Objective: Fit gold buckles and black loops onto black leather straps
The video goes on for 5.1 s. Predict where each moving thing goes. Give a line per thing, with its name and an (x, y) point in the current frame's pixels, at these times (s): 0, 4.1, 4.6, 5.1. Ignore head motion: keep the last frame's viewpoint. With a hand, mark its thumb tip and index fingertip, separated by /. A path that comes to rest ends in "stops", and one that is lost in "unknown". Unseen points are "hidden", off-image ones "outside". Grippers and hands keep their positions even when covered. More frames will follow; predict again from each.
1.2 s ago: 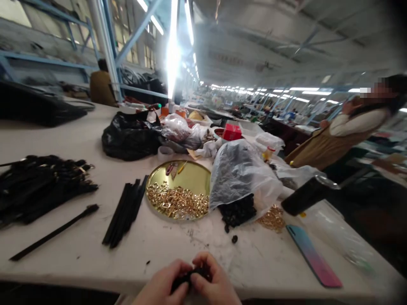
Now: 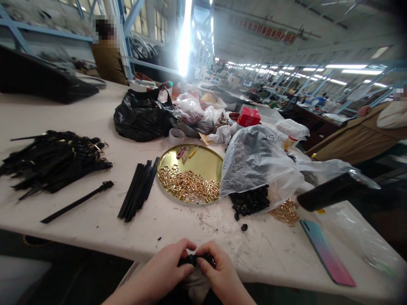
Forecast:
black leather strap: (195, 259) (91, 201) stops
black leather strap: hidden (213, 255) (194, 249) (194, 252)
left hand: (186, 269)/(196, 253) (206, 277)/(205, 283) (203, 244)/(204, 243) (202, 250)/(206, 244)
right hand: (201, 263)/(198, 258) (223, 231)/(219, 228) (232, 229)/(229, 229) (243, 227)/(239, 224)

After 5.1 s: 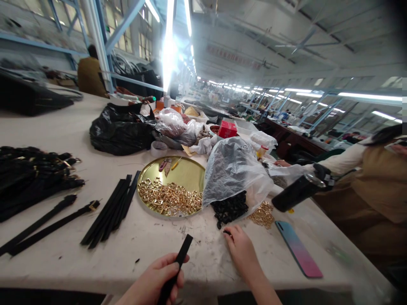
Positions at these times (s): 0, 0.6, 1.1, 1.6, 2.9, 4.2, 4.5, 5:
black leather strap: (176, 269) (185, 277) (185, 265) (183, 268) (165, 243) (166, 242) (166, 245) (169, 256)
small black loop: (227, 232) (202, 244) (199, 248) (192, 259) hidden hidden hidden hidden
gold buckle: hidden hidden hidden hidden (192, 197) (178, 252) (178, 253) (191, 241)
left hand: (183, 265)/(188, 259) (189, 281)/(199, 267) (190, 263)/(194, 275) (182, 269)/(187, 272) (173, 245)/(173, 236) (173, 248)/(173, 250) (175, 250)/(174, 249) (172, 257)/(175, 264)
right hand: (225, 235)/(222, 234) (204, 242)/(203, 249) (201, 246)/(200, 251) (189, 258)/(192, 260) (194, 205)/(189, 199) (179, 261)/(182, 243) (177, 255)/(177, 244) (194, 242)/(194, 234)

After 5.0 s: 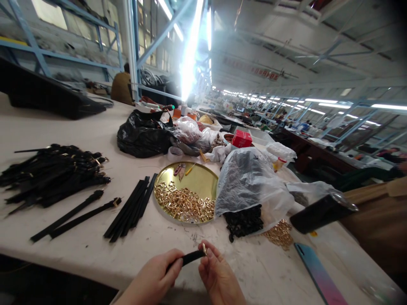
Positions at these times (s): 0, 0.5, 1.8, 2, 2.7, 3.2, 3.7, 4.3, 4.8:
black leather strap: (182, 261) (187, 264) (185, 272) (190, 272) (194, 268) (185, 259) (187, 256) (186, 258) (184, 261)
gold buckle: (204, 249) (198, 255) (189, 266) (192, 270) (194, 265) hidden hidden hidden hidden
small black loop: hidden hidden (232, 237) (232, 237) (232, 237) (231, 237) (210, 247) (199, 252) (202, 253)
left hand: (185, 262)/(188, 271) (187, 266)/(192, 271) (194, 269)/(190, 283) (194, 276)/(190, 287) (199, 270)/(191, 281) (192, 261)/(191, 270) (194, 252)/(190, 262) (191, 256)/(189, 266) (190, 261)/(190, 269)
right hand: (208, 250)/(207, 243) (201, 258)/(199, 250) (198, 269)/(196, 277) (198, 268)/(198, 268) (202, 267)/(200, 271) (227, 243)/(227, 242) (216, 249)/(212, 238) (203, 257)/(198, 246) (208, 251)/(203, 246)

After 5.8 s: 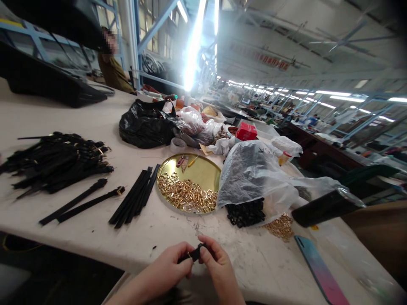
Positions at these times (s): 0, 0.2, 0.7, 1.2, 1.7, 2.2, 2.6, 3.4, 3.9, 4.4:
black leather strap: (188, 256) (189, 257) (187, 254) (180, 272) (191, 257) (192, 255) (191, 251) (189, 265) (192, 268) (191, 265)
gold buckle: (189, 256) (190, 258) (186, 255) (185, 272) hidden hidden hidden (193, 248) (196, 254) (199, 255)
small black loop: (201, 247) (203, 246) (200, 247) (214, 253) (206, 250) (203, 250) (194, 249) hidden hidden hidden
left hand: (193, 262)/(197, 263) (191, 264)/(197, 263) (184, 263)/(191, 262) (180, 278)/(190, 271) (195, 255)/(194, 265) (198, 254)/(200, 260) (191, 254)/(195, 235) (194, 253)/(195, 256) (193, 258)/(198, 254) (193, 271)/(193, 270)
right hand: (201, 248)/(199, 239) (206, 246)/(203, 239) (202, 248)/(200, 239) (214, 249)/(209, 252) (209, 246)/(203, 244) (210, 242)/(205, 246) (195, 252)/(193, 251) (197, 258)/(195, 254) (199, 261)/(202, 259) (202, 255)/(202, 252)

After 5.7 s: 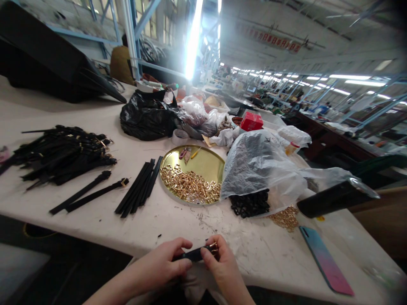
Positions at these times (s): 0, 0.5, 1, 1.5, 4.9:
black leather strap: (190, 255) (189, 254) (190, 256) (192, 259) (82, 186)
gold buckle: (212, 248) (209, 246) (211, 249) (214, 258) hidden
left hand: (188, 263)/(194, 253) (189, 266)/(196, 258) (192, 266)/(199, 254) (191, 267)/(200, 253) (154, 201)/(154, 206)
right hand: (201, 251)/(206, 249) (198, 247)/(204, 246) (198, 252)/(203, 250) (200, 260)/(200, 257) unknown

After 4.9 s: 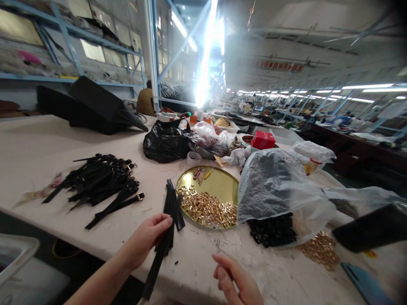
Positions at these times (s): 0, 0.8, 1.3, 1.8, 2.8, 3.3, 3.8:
black leather strap: (160, 252) (216, 279) (213, 281) (218, 270) (219, 262) (218, 268) (197, 259)
small black loop: hidden hidden (257, 228) (261, 228) (233, 250) (226, 261) hidden
left hand: (172, 220)/(171, 226) (223, 276)/(230, 269) (220, 284)/(228, 268) (224, 268)/(227, 268) (220, 264)/(225, 271) (216, 265)/(217, 253) (204, 240)/(206, 256)

